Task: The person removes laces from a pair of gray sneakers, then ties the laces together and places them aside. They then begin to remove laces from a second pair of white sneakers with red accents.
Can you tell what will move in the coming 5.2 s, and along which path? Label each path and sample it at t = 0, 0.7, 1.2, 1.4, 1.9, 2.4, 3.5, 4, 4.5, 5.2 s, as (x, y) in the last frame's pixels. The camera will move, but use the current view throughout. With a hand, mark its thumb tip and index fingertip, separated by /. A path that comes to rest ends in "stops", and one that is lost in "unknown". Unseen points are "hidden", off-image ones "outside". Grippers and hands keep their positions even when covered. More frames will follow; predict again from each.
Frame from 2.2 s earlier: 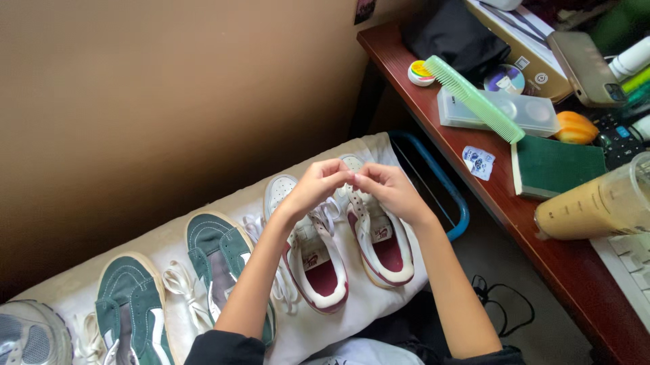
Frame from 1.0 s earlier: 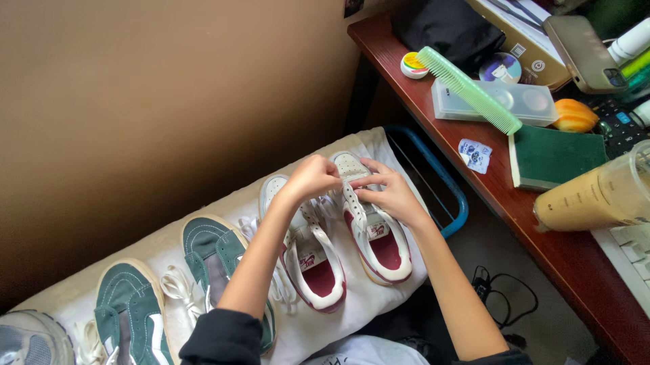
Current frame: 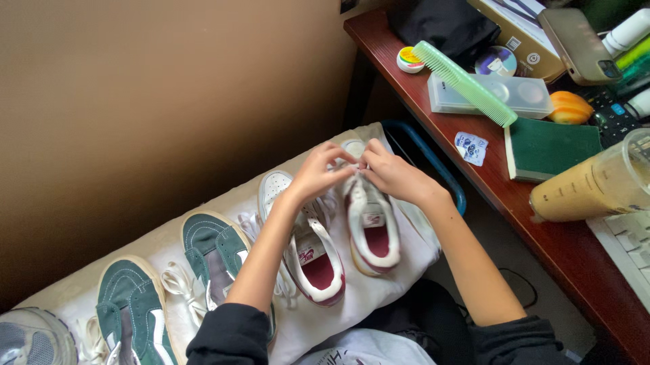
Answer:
white shoelace: (345, 170) (353, 171) (353, 173) (351, 176) (356, 175) (360, 172) (362, 171) (307, 174) stops
right hand: (360, 171)/(364, 167) (366, 168)/(367, 163) (365, 175)/(371, 170) (358, 188)/(369, 174) (369, 177)/(369, 174) (369, 172)/(366, 173) (370, 172)/(368, 175) (360, 188)/(361, 172) (363, 200)/(361, 170) (368, 201)/(361, 174)

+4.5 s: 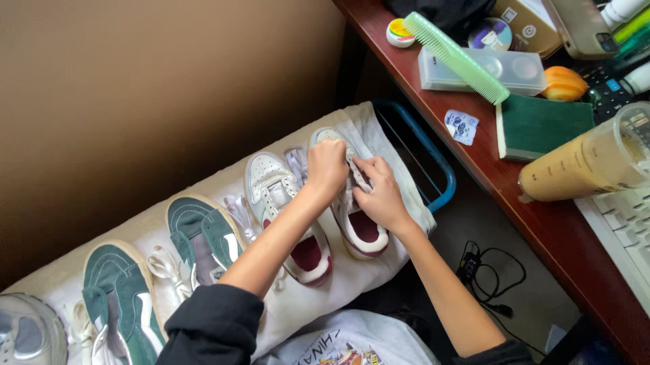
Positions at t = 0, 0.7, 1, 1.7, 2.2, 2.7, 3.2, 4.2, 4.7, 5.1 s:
white sneaker with red accents: (351, 198) (354, 198) (352, 197) (356, 203) (356, 203) (356, 203) (361, 205) (361, 219) (355, 223) (356, 215)
white shoelace: (297, 162) (298, 162) (297, 161) (340, 152) (349, 159) (354, 157) (369, 151) (384, 133) (349, 115) (280, 160)
left hand: (342, 155)/(341, 155) (337, 159)/(338, 157) (340, 159)/(340, 159) (326, 154)/(330, 143) (326, 151)/(346, 148) (334, 156)/(344, 154) (352, 168)/(352, 158) (375, 157)/(367, 156) (336, 62)/(342, 89) (225, 123)/(225, 148)
right hand: (356, 187)/(354, 156) (361, 188)/(354, 160) (361, 184)/(353, 156) (370, 163)/(357, 159) (360, 155)/(358, 154) (371, 149)/(372, 128) (391, 136)/(389, 142) (359, 172)/(362, 168) (347, 179)/(356, 180) (344, 187)/(366, 179)

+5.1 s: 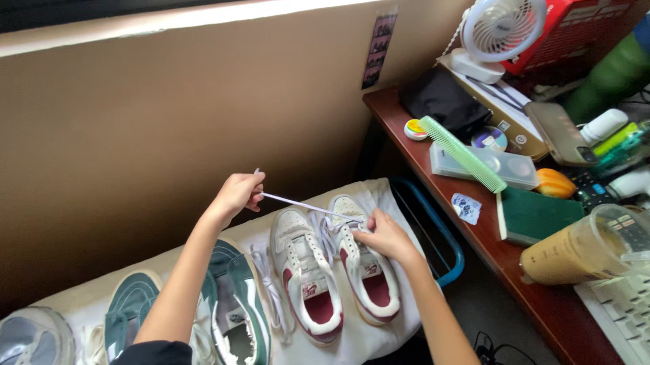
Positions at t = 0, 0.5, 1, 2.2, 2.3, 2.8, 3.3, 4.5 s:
white sneaker with red accents: (365, 261) (365, 252) (368, 248) (366, 178) (362, 190) (378, 220) (379, 226) (379, 226)
white shoelace: (303, 205) (273, 180) (331, 205) (284, 147) (279, 173) (281, 206) (282, 195) (283, 198)
left hand: (262, 170)/(259, 190) (184, 135)/(195, 152) (312, 202)/(316, 192) (251, 134)/(245, 159) (240, 173)/(231, 187) (240, 204)/(244, 211) (245, 181)/(238, 194) (272, 175)/(273, 191)
right hand: (355, 234)/(375, 229) (357, 226)/(375, 223) (346, 229)/(361, 228) (377, 178)/(384, 171) (373, 187)/(380, 180) (361, 211)/(368, 201) (267, 231)/(268, 229) (275, 210)/(280, 193)

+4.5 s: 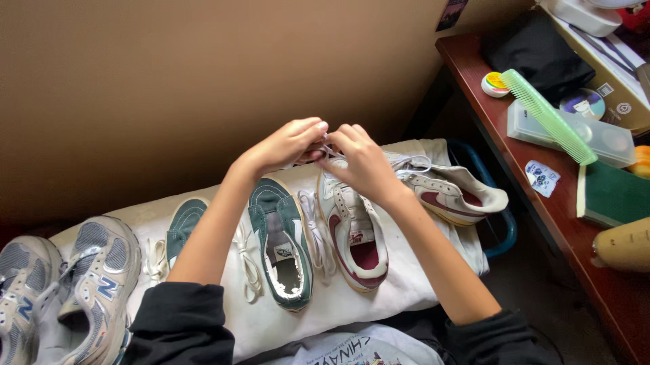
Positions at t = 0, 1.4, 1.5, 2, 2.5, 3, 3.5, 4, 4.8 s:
white sneaker with red accents: (442, 191) (442, 191) (442, 191) (442, 191) (442, 191) (438, 187) (413, 147) (362, 130) (420, 108)
white shoelace: (330, 151) (326, 153) (331, 154) (318, 163) (310, 171) (329, 174) (284, 128) (247, 127) (196, 128)
left hand: (322, 125)/(320, 143) (307, 137)/(302, 154) (308, 139)/(301, 156) (313, 154)/(318, 164) (298, 167)/(312, 167) (256, 174)/(246, 175) (206, 105)/(212, 117) (157, 118)/(157, 130) outside/(10, 167)
right hand: (321, 162)/(329, 145) (340, 152)/(345, 148) (351, 151)/(358, 148) (320, 165)/(322, 169) (312, 178)/(318, 176) (418, 201)/(444, 190) (398, 166)/(410, 154) (367, 147)/(379, 133) (418, 127)/(429, 121)

